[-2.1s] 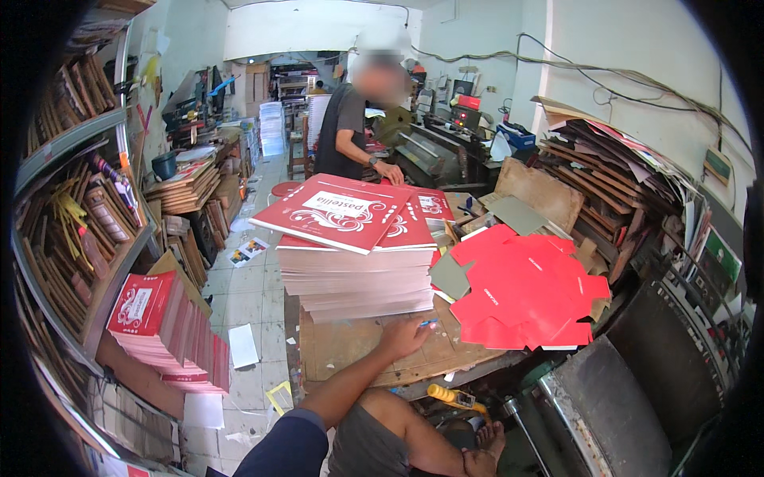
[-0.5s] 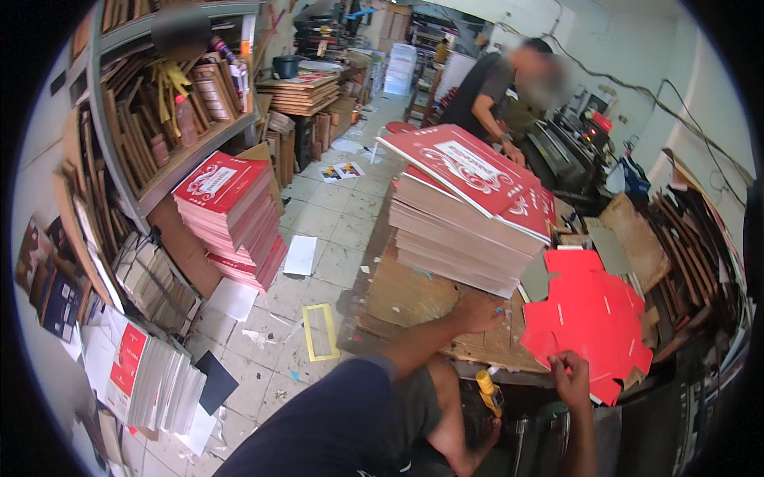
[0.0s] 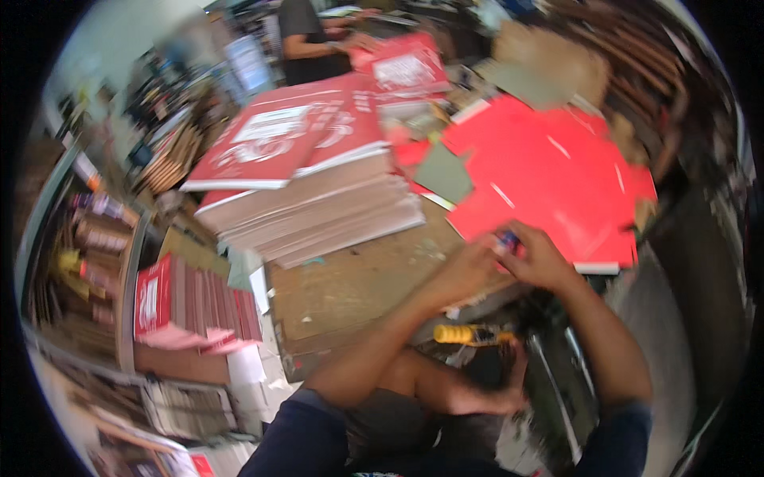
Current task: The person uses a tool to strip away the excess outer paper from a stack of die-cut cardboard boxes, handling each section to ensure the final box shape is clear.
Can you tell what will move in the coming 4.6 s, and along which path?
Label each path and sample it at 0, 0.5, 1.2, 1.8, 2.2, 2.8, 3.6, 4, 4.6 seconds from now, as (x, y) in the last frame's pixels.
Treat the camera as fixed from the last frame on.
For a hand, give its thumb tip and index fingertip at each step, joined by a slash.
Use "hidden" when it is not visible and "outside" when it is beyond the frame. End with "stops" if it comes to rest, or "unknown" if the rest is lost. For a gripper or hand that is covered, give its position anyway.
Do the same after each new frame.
blue and white pencil: (501, 242) (486, 247) stops
small purple pencil sharpener: (510, 240) (496, 238) stops
left hand: (500, 257)/(502, 249) (482, 259)/(491, 252) (478, 253)/(480, 239) (482, 253)/(480, 240) (480, 249)/(480, 241) (477, 248)/(479, 244) (478, 246)/(482, 244) (477, 247)/(480, 242) (474, 256)/(476, 242)

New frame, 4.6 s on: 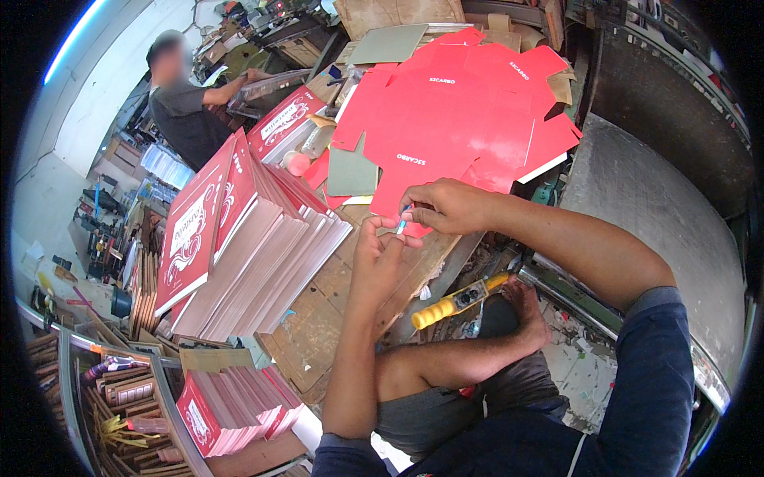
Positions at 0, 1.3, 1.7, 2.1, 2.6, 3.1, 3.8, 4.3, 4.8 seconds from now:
blue and white pencil: (401, 225) (401, 226) (401, 224) (400, 223) (394, 227) (379, 220) (384, 232) (401, 264) (397, 250)
small purple pencil sharpener: (406, 210) (407, 209) (406, 212) (405, 211) hidden hidden (416, 195) (412, 215) (407, 216)
left hand: (400, 237)/(395, 224) (399, 235)/(393, 225) (401, 235)/(395, 224) (398, 234)/(394, 225) (398, 240)/(394, 229) (386, 225)/(392, 233) (392, 219)/(403, 230) (392, 217)/(420, 227) (393, 217)/(417, 223)
right hand: (412, 218)/(409, 214) (412, 219)/(408, 212) (409, 214)/(407, 210) (408, 212)/(406, 207) (408, 217)/(400, 211) (393, 218)/(396, 217) (417, 188)/(421, 193) (412, 206)/(411, 208) (410, 208)/(407, 211)

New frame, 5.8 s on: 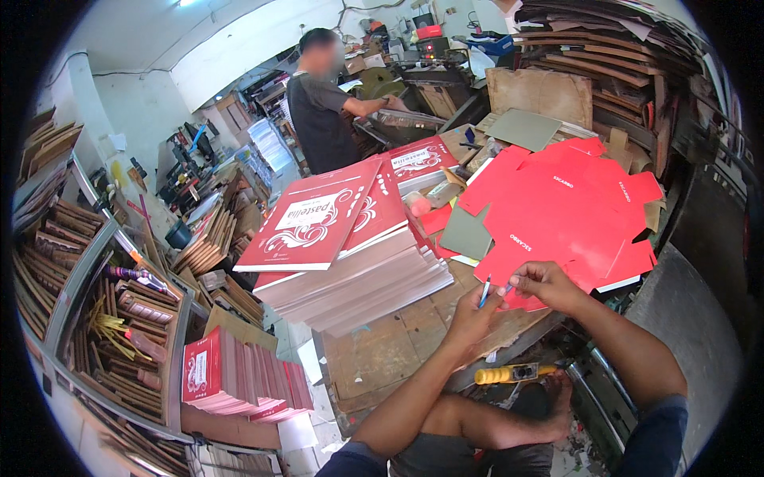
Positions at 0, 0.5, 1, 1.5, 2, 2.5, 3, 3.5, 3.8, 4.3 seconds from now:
blue and white pencil: (485, 293) (485, 293) (503, 294) (501, 288) (504, 289) (506, 291) (504, 288) (506, 290) (490, 309) (489, 306)
left hand: (503, 287)/(506, 292) (501, 287)/(504, 297) (502, 293)/(507, 295) (498, 295)/(500, 291) (499, 297)/(502, 292) (504, 295)/(501, 289) (502, 297)/(497, 288) (501, 295)/(497, 291) (488, 287)/(495, 287) (495, 295)/(489, 283)
right hand: (514, 281)/(513, 284) (515, 284)/(511, 285) (521, 267)/(516, 273) (518, 265)/(513, 269) (518, 271)/(514, 274) (515, 281)/(514, 284) stops

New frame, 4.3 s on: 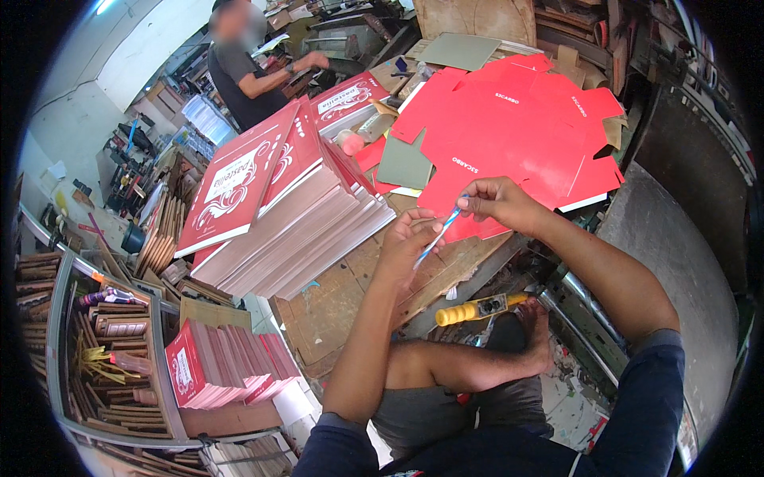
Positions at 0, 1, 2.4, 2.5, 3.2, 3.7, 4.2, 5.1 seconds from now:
blue and white pencil: (436, 238) (437, 235) (438, 235) (440, 235) (457, 224) stops
small purple pencil sharpener: (461, 206) (465, 205) (461, 209) (458, 209) (464, 219) stops
left hand: (440, 226)/(431, 214) (410, 209)/(431, 216) (440, 222)/(433, 214) (441, 222)/(437, 217) (456, 228)/(455, 228) (456, 226)/(456, 234) (456, 228)/(455, 228) (449, 231)/(454, 225)
right hand: (460, 203)/(462, 207) (465, 210)/(458, 206) (462, 215)/(450, 211) stops

